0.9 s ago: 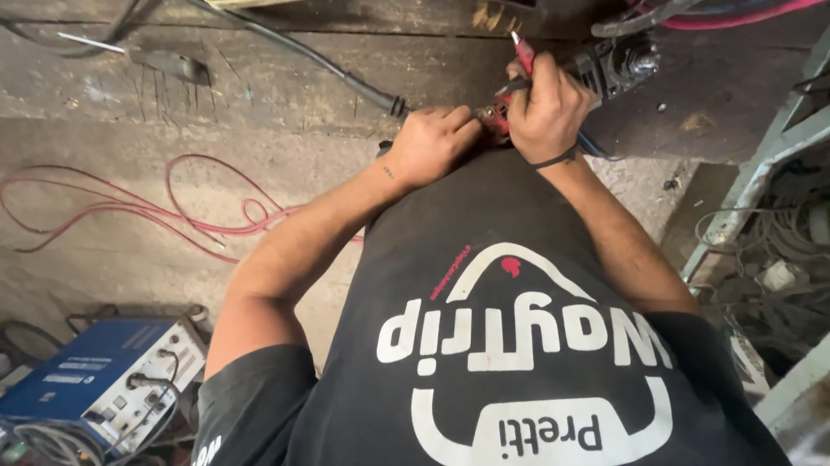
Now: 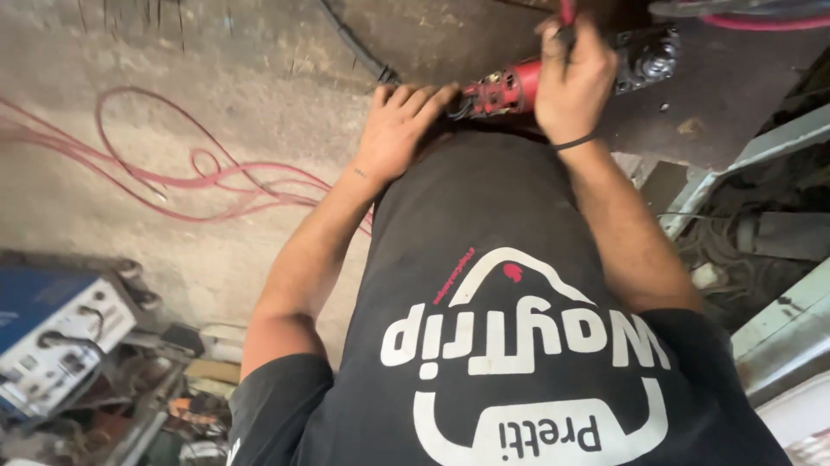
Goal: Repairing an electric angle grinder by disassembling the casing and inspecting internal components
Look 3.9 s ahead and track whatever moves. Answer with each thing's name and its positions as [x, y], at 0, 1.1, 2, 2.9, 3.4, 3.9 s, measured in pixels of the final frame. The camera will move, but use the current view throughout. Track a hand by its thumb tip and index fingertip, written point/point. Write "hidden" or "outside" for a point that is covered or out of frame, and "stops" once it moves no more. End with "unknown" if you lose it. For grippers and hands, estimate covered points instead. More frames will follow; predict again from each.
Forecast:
red angle grinder with black cord: [534, 84] [538, 83] [539, 80] [544, 74] [545, 77] [553, 79]
red-handled screwdriver: [567, 14] [572, 23] [587, 31] [594, 29] [591, 37] [603, 42]
left hand: [457, 131]/[454, 90] [436, 97]/[434, 103] [457, 126]/[440, 93] [466, 100]/[449, 120] [455, 102]/[455, 104] [476, 118]/[473, 67]
right hand: [550, 32]/[545, 33] [560, 35]/[556, 35] [571, 45]/[567, 41] [572, 47]/[579, 36] [571, 46]/[577, 40] [589, 43]/[597, 49]

